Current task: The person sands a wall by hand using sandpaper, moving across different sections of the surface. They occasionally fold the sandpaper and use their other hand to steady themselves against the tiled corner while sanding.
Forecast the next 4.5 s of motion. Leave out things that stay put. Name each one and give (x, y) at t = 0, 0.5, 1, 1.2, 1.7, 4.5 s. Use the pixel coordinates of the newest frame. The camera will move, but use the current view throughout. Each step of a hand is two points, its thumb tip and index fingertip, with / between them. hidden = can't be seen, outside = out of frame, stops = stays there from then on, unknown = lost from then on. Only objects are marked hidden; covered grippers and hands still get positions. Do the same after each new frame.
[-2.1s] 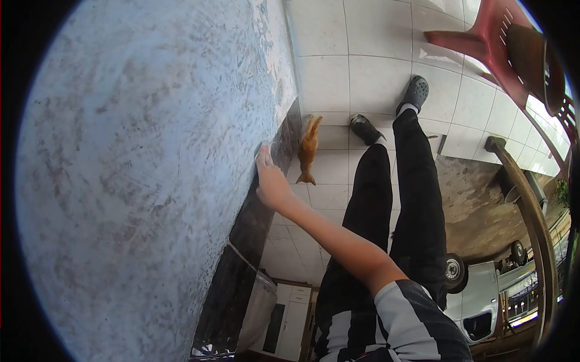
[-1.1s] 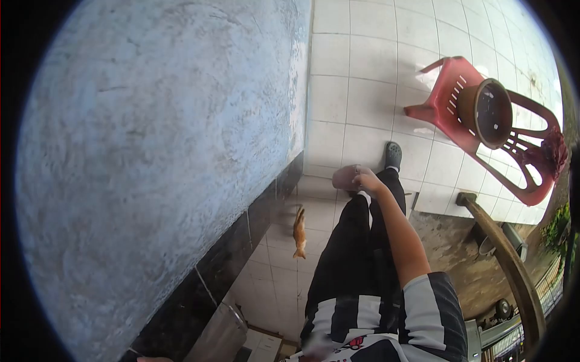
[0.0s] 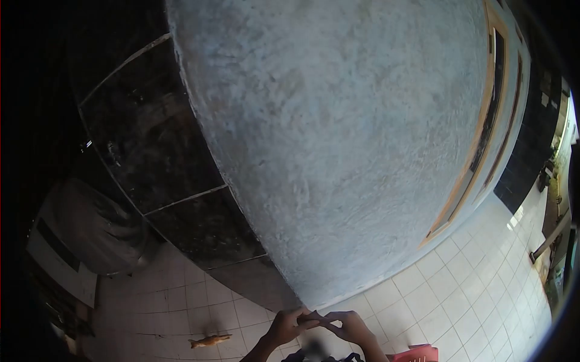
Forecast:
reddish-brown sandpaper sheet: (313, 319) (311, 297) (358, 236) (334, 241) (343, 217) hidden
left hand: (316, 323)/(314, 315) (305, 301)/(303, 291) (367, 248)/(359, 234) (350, 235)/(326, 230) (369, 206)/(336, 215) unknown
right hand: (324, 326)/(322, 319) (324, 292)/(330, 285) (374, 243)/(377, 232) (414, 208)/(420, 203) (430, 163)/(437, 146) unknown

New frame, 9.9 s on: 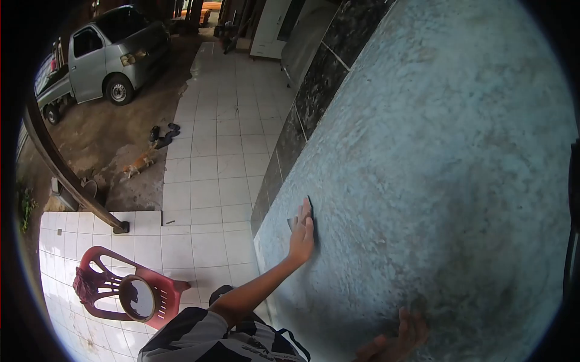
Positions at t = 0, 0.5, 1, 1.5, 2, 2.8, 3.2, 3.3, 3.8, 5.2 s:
reddish-brown sandpaper sheet: (301, 215) (315, 203) (299, 157) (305, 165) (334, 265) outside hidden hidden hidden hidden
left hand: (319, 231)/(317, 209) (324, 213)/(319, 188) (312, 164)/(307, 148) (315, 180)/(314, 158) (314, 285)/(329, 276) outside unknown
right hand: (381, 337)/(399, 313) (380, 316)/(383, 307) (397, 314)/(400, 306) (396, 310)/(431, 333) (362, 325)/(395, 337) outside unknown

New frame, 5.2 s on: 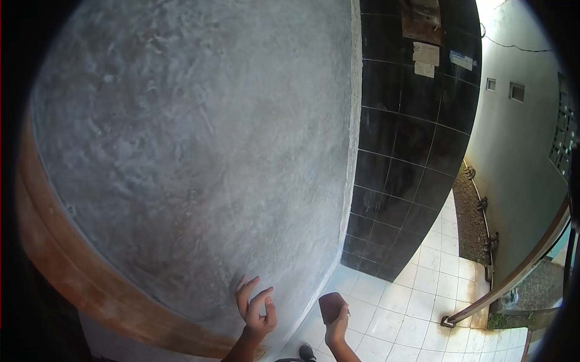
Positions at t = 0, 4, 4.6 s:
reddish-brown sandpaper sheet: (331, 308) (301, 255) (212, 224)
left hand: (268, 299)/(269, 290) (321, 260)/(303, 262) (236, 208)/(206, 211)
right hand: (346, 304)/(338, 299) (311, 231)/(304, 219) (343, 183)/(335, 172)

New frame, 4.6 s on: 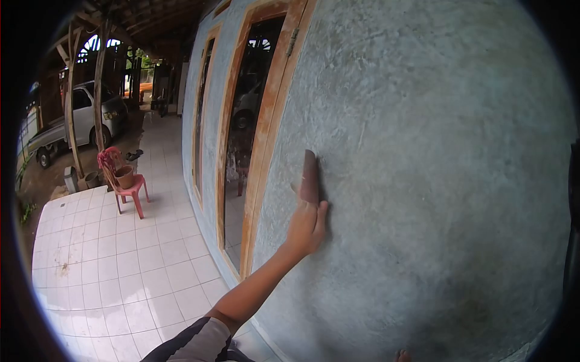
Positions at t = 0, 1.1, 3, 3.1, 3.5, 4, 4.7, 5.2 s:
reddish-brown sandpaper sheet: (309, 179) (286, 163) hidden hidden (170, 118) (184, 91) (189, 82) (190, 52)
left hand: (333, 207)/(316, 173) (294, 188)/(289, 159) unknown
right hand: (386, 361)/(408, 355) (387, 309)/(415, 303) unknown

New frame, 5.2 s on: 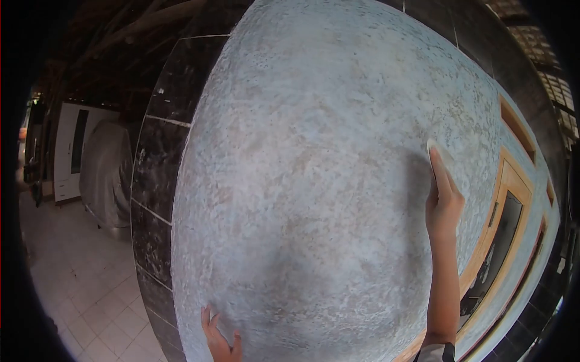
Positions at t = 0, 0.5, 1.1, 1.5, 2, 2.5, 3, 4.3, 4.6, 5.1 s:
reddish-brown sandpaper sheet: (433, 154) (401, 80) (393, 63) (397, 68) (398, 57) (389, 51) (389, 69) (408, 63) (410, 62) (393, 63)
left hand: (236, 334)/(220, 319) (226, 319)/(209, 296) (230, 322)/(210, 294) (187, 260)/(178, 235) (177, 68)/(174, 53) (182, 67)/(177, 48) (184, 70)/(183, 50) (196, 68)/(188, 51) stops
right hand: (439, 178)/(433, 150) (395, 96)/(389, 70) (395, 80)/(382, 51) (395, 80)/(385, 53) (390, 72)/(385, 45) (383, 64)/(382, 46) (384, 77)/(382, 56) (396, 73)/(396, 53) (397, 69)/(399, 52) (382, 69)/(385, 51)

